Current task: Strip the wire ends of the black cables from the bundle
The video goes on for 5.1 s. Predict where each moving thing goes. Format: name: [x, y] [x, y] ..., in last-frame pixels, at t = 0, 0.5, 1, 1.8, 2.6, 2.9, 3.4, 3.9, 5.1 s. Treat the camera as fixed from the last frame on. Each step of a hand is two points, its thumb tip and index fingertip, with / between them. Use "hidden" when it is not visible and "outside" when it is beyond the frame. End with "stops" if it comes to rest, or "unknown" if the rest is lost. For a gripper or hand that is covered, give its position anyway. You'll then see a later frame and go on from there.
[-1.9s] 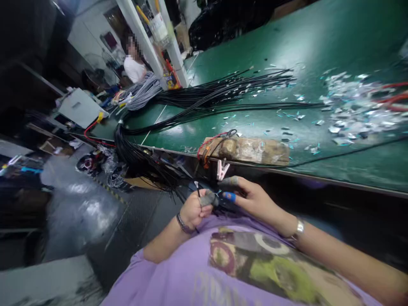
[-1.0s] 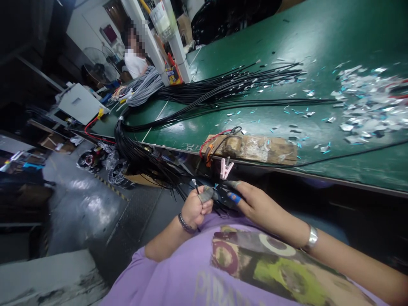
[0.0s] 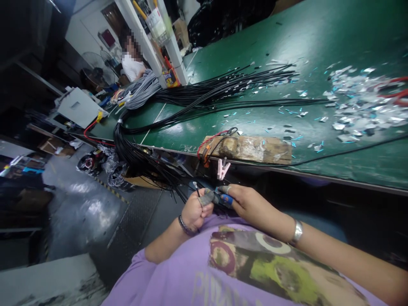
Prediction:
left hand: [217, 197]/[207, 199] [213, 197]/[205, 198] [213, 193]/[208, 199] [216, 196]/[212, 199] [218, 196]/[212, 197] [216, 196]/[213, 197] [216, 195]/[212, 197] [211, 193]/[208, 195] [218, 202]/[215, 205]
right hand: [225, 196]/[223, 203] [226, 196]/[222, 203] [223, 197]/[223, 204] [223, 199]/[221, 205] [222, 208]/[223, 211] [220, 203]/[225, 208] [219, 201]/[227, 207] stops

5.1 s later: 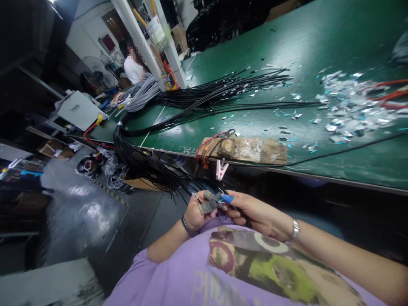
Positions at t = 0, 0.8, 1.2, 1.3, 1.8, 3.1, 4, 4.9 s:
small bunch of black cables: [217, 199] [217, 200] [215, 199] [216, 198] [217, 198] [221, 201] [224, 199] [222, 210]
left hand: [217, 202]/[215, 205] [217, 202]/[214, 208] [217, 201]/[215, 205] [215, 197]/[214, 203] [217, 199]/[215, 205] [223, 203]/[217, 205] [228, 204]/[219, 205] [226, 220]/[216, 219]
right hand: [218, 199]/[224, 201] [217, 199]/[225, 203] [215, 205]/[220, 199] [218, 196]/[220, 196] [220, 196]/[225, 202] [235, 203]/[231, 204] [234, 204]/[237, 205] [229, 218]/[231, 216]

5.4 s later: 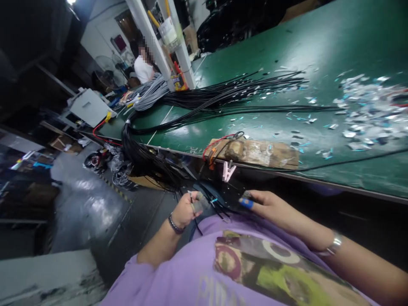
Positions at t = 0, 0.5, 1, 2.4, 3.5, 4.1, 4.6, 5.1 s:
small bunch of black cables: [212, 201] [220, 202] [225, 215] [217, 201] stops
left hand: [207, 201]/[202, 206] [225, 213]/[213, 212] [225, 221]/[219, 220] [217, 203]/[212, 208] [218, 205]/[215, 208] [227, 213]/[217, 212] [221, 207]/[218, 212] [220, 204]/[215, 209]
right hand: [238, 202]/[244, 208] [238, 213]/[232, 217] [233, 222]/[235, 224] [220, 200]/[222, 202] [225, 200]/[221, 207] [221, 201]/[226, 209] [221, 199]/[227, 208] [223, 201]/[220, 202]

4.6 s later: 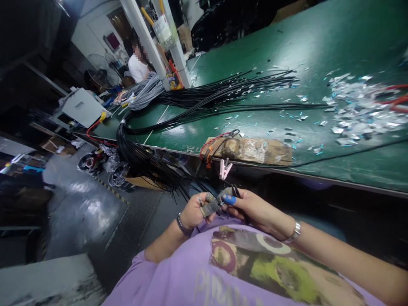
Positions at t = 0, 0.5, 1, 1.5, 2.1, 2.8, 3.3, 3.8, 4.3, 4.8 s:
small bunch of black cables: [218, 201] [218, 199] [219, 199] [218, 202] [222, 204] [213, 200] [220, 197] [209, 197] [212, 197] [213, 198]
left hand: [219, 205]/[217, 210] [219, 202]/[214, 207] [226, 206]/[213, 208] [224, 210]/[213, 211] [221, 208]/[215, 209] [215, 203]/[207, 209] [228, 203]/[216, 205] [205, 199]/[202, 202] [213, 203]/[206, 206] [214, 204]/[207, 207]
right hand: [219, 196]/[225, 205] [221, 198]/[219, 200] [225, 205]/[229, 210] [221, 202]/[225, 209] [222, 205]/[229, 209] [215, 207]/[219, 208] [227, 206]/[233, 206] [226, 191]/[236, 199] [213, 194]/[217, 193] [214, 196]/[216, 191]

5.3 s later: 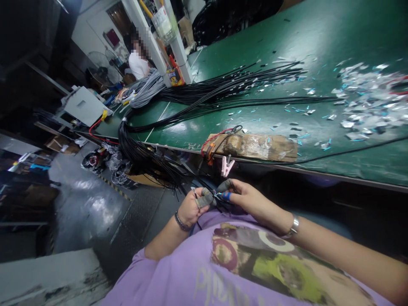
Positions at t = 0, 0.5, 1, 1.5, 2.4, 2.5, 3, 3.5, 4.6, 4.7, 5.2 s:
left hand: [213, 196]/[208, 201] [214, 196]/[210, 201] [214, 195]/[209, 201] [216, 196]/[210, 201] [215, 197]/[211, 203] [215, 197]/[211, 203] [214, 197]/[210, 201] [215, 196]/[210, 201] [219, 203]/[213, 207] [222, 206]/[214, 210] [225, 205]/[215, 207]

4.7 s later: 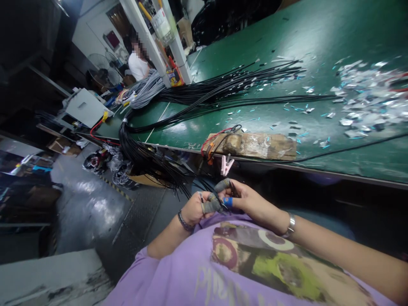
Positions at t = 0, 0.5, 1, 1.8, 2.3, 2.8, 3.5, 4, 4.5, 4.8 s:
small bunch of black cables: [218, 199] [218, 196] [220, 195] [220, 197] [221, 199] [209, 192] [213, 194] [208, 195] [212, 197] [210, 197]
left hand: [222, 205]/[214, 209] [225, 204]/[215, 207] [225, 202]/[218, 203] [228, 206]/[219, 208] [228, 207]/[221, 209] [204, 190]/[202, 197] [225, 203]/[215, 204] [206, 195]/[205, 196] [208, 200]/[209, 202] [207, 200]/[209, 202]
right hand: [219, 201]/[218, 193] [221, 196]/[220, 189] [231, 197]/[225, 195] [234, 187]/[231, 187] [235, 204]/[224, 200] [220, 191]/[220, 188] [229, 199]/[221, 202] [214, 200]/[213, 196] [218, 195]/[215, 192] [213, 197]/[214, 199]

